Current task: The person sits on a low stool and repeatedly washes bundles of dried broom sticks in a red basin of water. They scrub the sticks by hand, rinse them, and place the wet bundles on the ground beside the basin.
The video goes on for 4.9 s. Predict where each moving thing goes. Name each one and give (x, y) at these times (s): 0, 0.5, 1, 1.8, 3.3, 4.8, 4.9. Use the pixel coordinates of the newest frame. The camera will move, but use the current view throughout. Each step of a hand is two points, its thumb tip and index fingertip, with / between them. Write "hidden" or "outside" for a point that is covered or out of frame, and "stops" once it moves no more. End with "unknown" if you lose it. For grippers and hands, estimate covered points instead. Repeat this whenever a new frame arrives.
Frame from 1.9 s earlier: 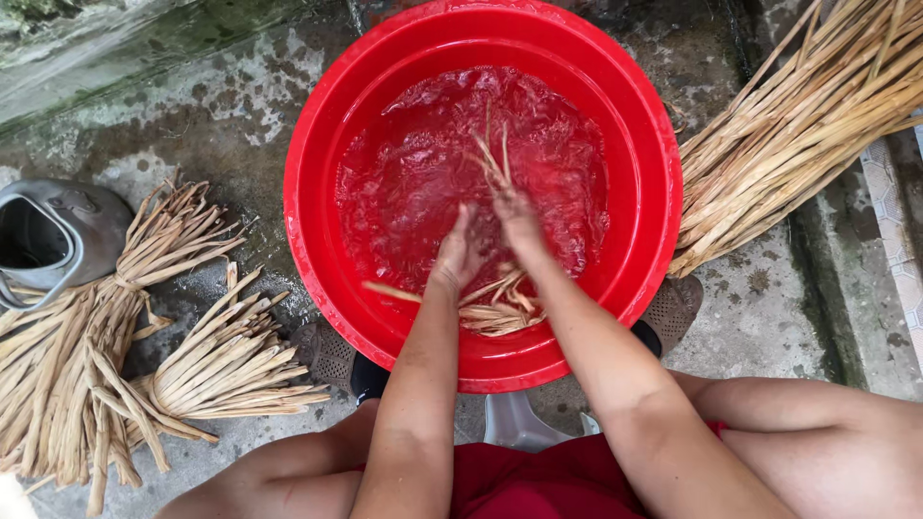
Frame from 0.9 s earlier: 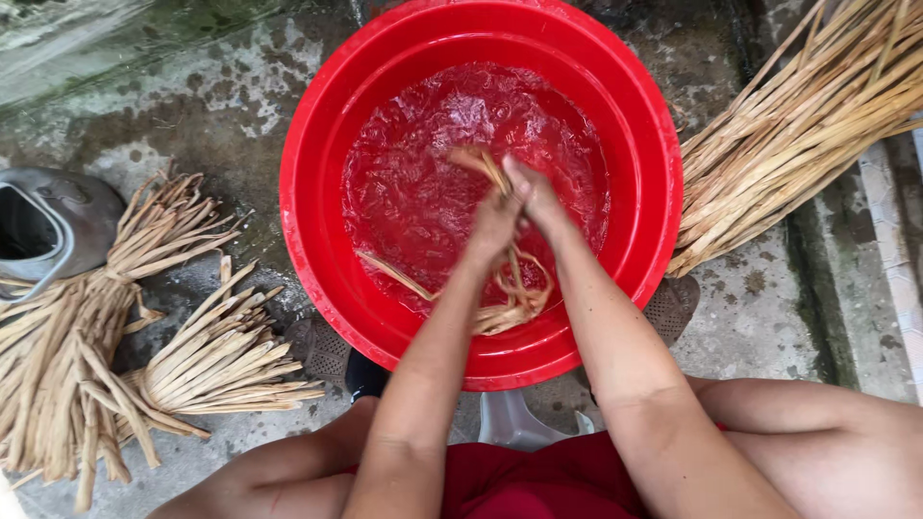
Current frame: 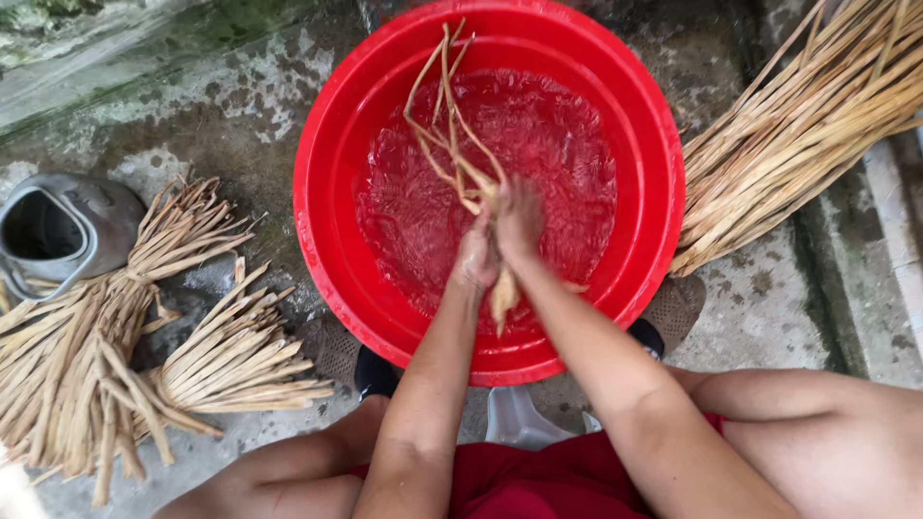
small bunch of dried stalks: (473, 180) (449, 186) (451, 196) (453, 173) hidden hidden hidden
left hand: (479, 198)/(504, 199) (462, 211)/(429, 216) (480, 241)/(479, 247) (488, 246)/(484, 258) (769, 40)/(726, 13) (678, 130)/(656, 116) (654, 132)/(638, 119)
right hand: (497, 186)/(505, 163) (530, 183)/(535, 191) (508, 252)/(504, 254) (522, 235)/(535, 214) unknown

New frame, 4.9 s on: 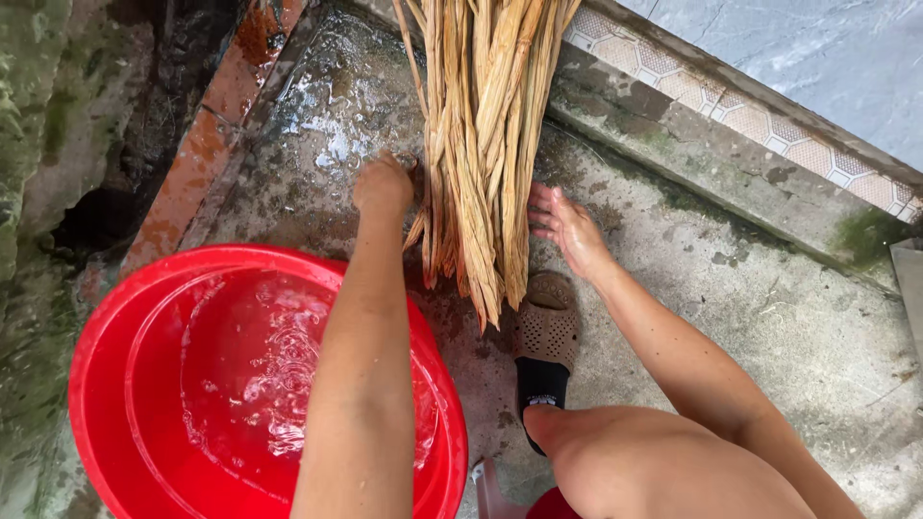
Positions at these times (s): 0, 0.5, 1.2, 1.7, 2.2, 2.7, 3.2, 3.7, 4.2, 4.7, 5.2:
large bundle of long dried stalks: (483, 108) (483, 108) (483, 108) (483, 108) (492, 104) (504, 108) (516, 120) (516, 126) (509, 120) (506, 111) (504, 112)
single dried stalk tie: hidden hidden (467, 203) (639, 147) (570, 124) (570, 124) hidden hidden hidden (569, 197) (555, 209)
left hand: (398, 165)/(379, 160) (393, 155)/(374, 165) (456, 207)/(470, 203) (397, 94)/(384, 97) (432, 101)/(429, 126) (432, 112)/(457, 138) (459, 128)/(485, 135) (462, 127)/(478, 140) (438, 144)/(449, 141) (414, 169)/(434, 169) (448, 188)/(453, 187)
right hand: (557, 190)/(535, 185) (562, 183)/(544, 182) (473, 263)/(455, 218) (636, 138)/(616, 140) (531, 145)/(513, 145) (507, 130)/(486, 148) (527, 135)/(523, 156) (518, 136)/(520, 149) (542, 172)/(545, 170) (571, 196)/(567, 187) (559, 220)/(552, 198)

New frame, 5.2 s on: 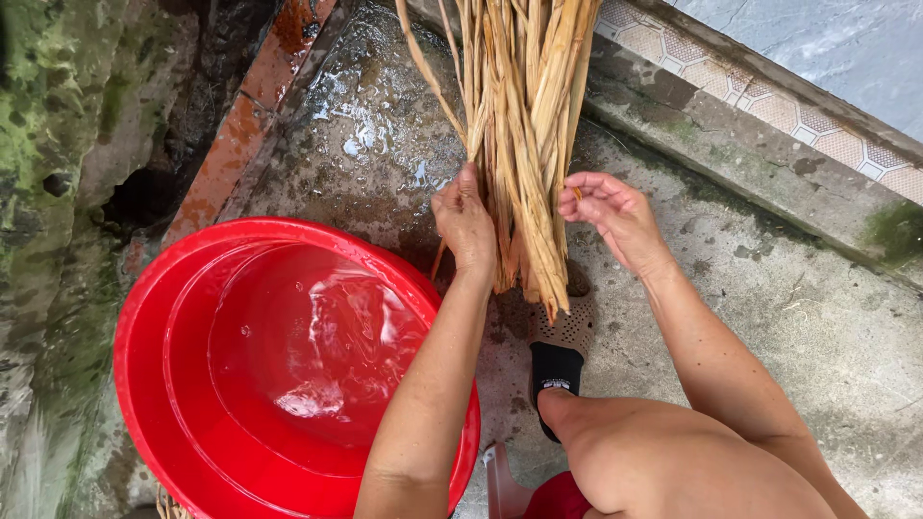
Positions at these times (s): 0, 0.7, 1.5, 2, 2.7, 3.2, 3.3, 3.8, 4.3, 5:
large bundle of long dried stalks: (526, 101) (525, 110) (541, 100) (391, 148) (434, 273) (422, 282) (421, 275) (420, 262) (427, 257) (415, 268)
single dried stalk tie: (574, 195) (507, 186) (479, 168) (423, 258) (352, 373) (358, 401) (362, 396) (362, 363) (366, 353) (397, 339)
left hand: (469, 174)/(474, 173) (507, 173)/(502, 165) (581, 232)/(439, 151) (389, 380)/(193, 230) (407, 384)/(348, 318) (355, 359)/(349, 340) (352, 357)/(348, 340) (356, 361)/(346, 346) (393, 341)/(366, 309) (394, 325)/(385, 322)
right hand: (578, 206)/(571, 185) (513, 205)/(513, 192) (496, 150)/(503, 150) (222, 407)/(281, 392) (346, 351)/(364, 338) (344, 388)/(292, 327) (355, 388)/(304, 322) (377, 323)/(369, 305) (375, 328)/(377, 326) (350, 415)/(330, 406)

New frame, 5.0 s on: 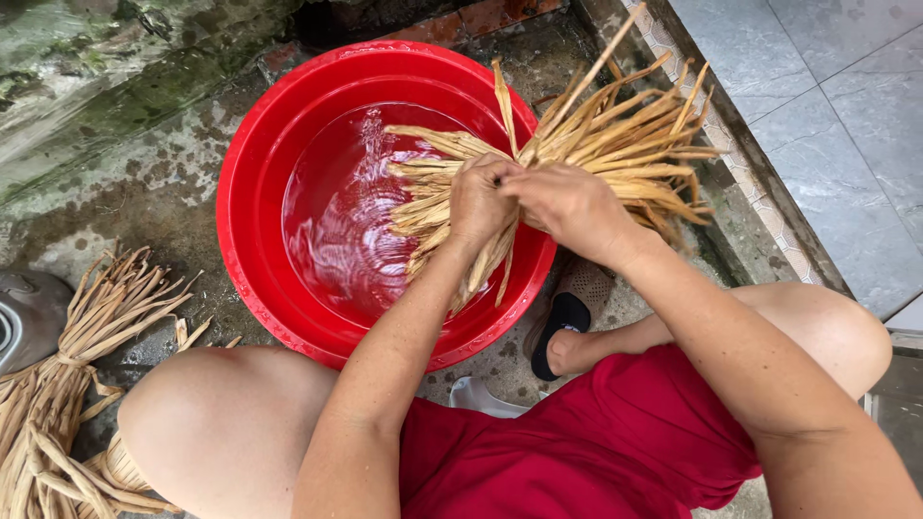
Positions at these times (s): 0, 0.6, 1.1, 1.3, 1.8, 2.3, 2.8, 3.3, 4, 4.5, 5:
large bundle of long dried stalks: (555, 166) (573, 185) (573, 180) (574, 182) (576, 187) (575, 189) (573, 187) (573, 182) (583, 186) (571, 190) (573, 186)
single dried stalk tie: (539, 188) (560, 192) (555, 193) (555, 195) (547, 202) (543, 208) (542, 206) (541, 209) stops
left hand: (532, 185)/(525, 180) (565, 196)/(554, 192) (565, 198)/(551, 193) (563, 199)/(551, 189) (551, 201)/(546, 189) (530, 196)/(537, 174) (521, 187)/(526, 166) (522, 188)/(527, 188) (512, 181)/(520, 187) (532, 201)/(531, 189) (538, 204)/(525, 202)
right hand: (522, 189)/(515, 174) (575, 185)/(586, 188) (560, 180)/(568, 173) (567, 176)/(576, 171) (547, 182)/(556, 177) (548, 202)/(569, 210) (534, 182)/(557, 175) (544, 192)/(555, 185) (534, 208)/(543, 201) (541, 192)/(541, 195) (543, 197)/(547, 180)

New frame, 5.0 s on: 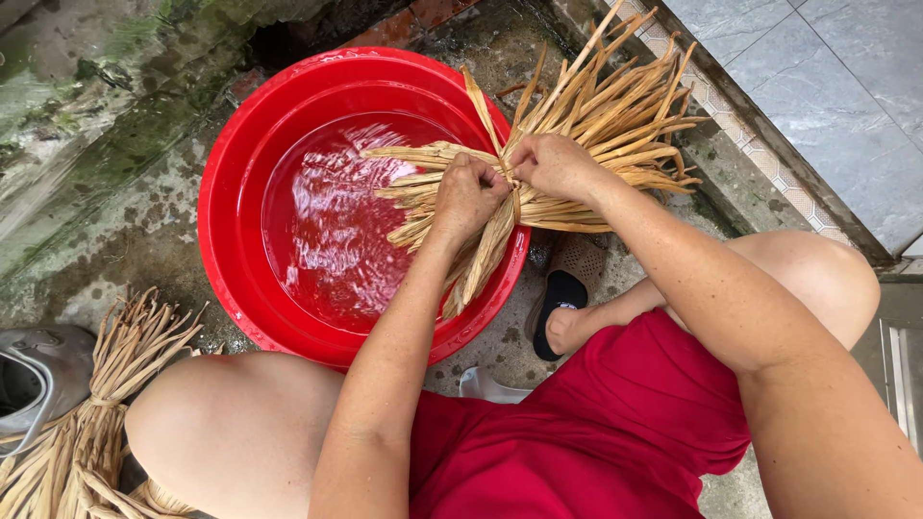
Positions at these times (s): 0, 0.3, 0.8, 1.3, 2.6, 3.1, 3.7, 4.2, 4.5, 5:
large bundle of long dried stalks: (541, 161) (541, 162) (531, 156) (466, 126) (473, 167) (467, 185) (473, 199) (457, 205) (478, 190) (466, 221)
single dried stalk tie: (513, 195) (513, 182) (513, 160) hidden hidden hidden hidden hidden (500, 226) (488, 267)
left hand: (509, 185)/(496, 185) (480, 167)/(468, 156) (516, 278)/(502, 271) (398, 159)/(411, 114) (415, 243)/(407, 133) (445, 197)/(430, 128) (448, 162)/(418, 115) (418, 146)/(396, 107) (391, 163)/(388, 98) (413, 152)/(410, 108)
right hand: (512, 178)/(515, 160) (504, 238)/(470, 144) (496, 140)/(505, 128) (462, 154)/(462, 16) (459, 183)/outside (482, 250)/(445, 25) (452, 195)/(438, 71) (463, 290)/(431, 17) (418, 206)/outside (417, 194)/(391, 81)

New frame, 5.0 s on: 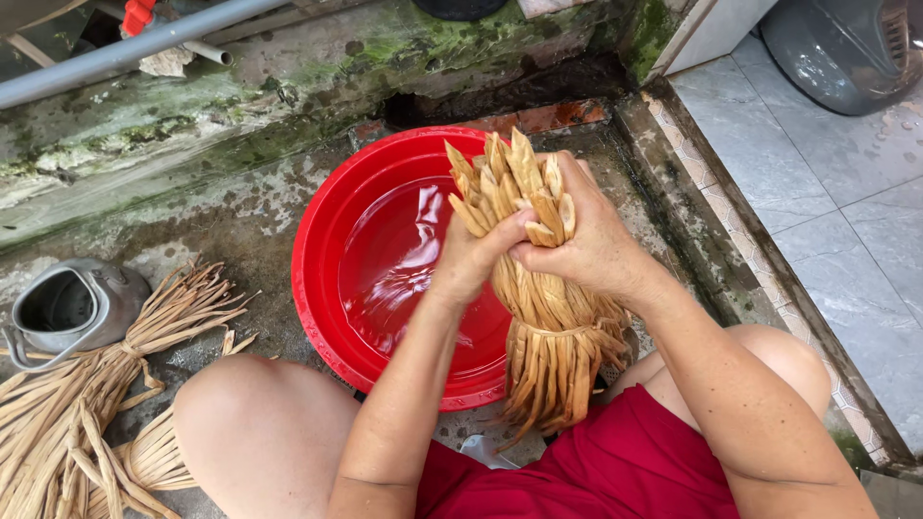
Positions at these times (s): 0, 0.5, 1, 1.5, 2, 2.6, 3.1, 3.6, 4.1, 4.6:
large bundle of long dried stalks: (548, 288) (550, 294) (565, 310) (565, 306) (559, 306) (550, 301) (551, 299) (555, 290) (571, 253) (554, 258)
single dried stalk tie: (555, 332) (560, 333) (574, 336) (575, 329) (566, 329) (560, 319) (562, 317) (564, 306) (583, 276) (566, 278)
left hand: (528, 222)/(526, 191) (527, 267)/(523, 198) (571, 277)/(551, 232) (559, 269)/(545, 227) (549, 261)/(535, 222) (540, 265)/(531, 222) (550, 254)/(528, 209) (548, 236)/(527, 197) (509, 199)/(487, 143) (157, 303)/(143, 296)
right hand: (518, 255)/(528, 169) (514, 266)/(511, 148) (506, 260)/(515, 214) (480, 271)/(482, 225) (470, 226)/(489, 224) (450, 241)/(455, 235) (460, 203)/(489, 230) (458, 196)/(484, 213) (493, 151)/(506, 174) (468, 179)/(484, 178)

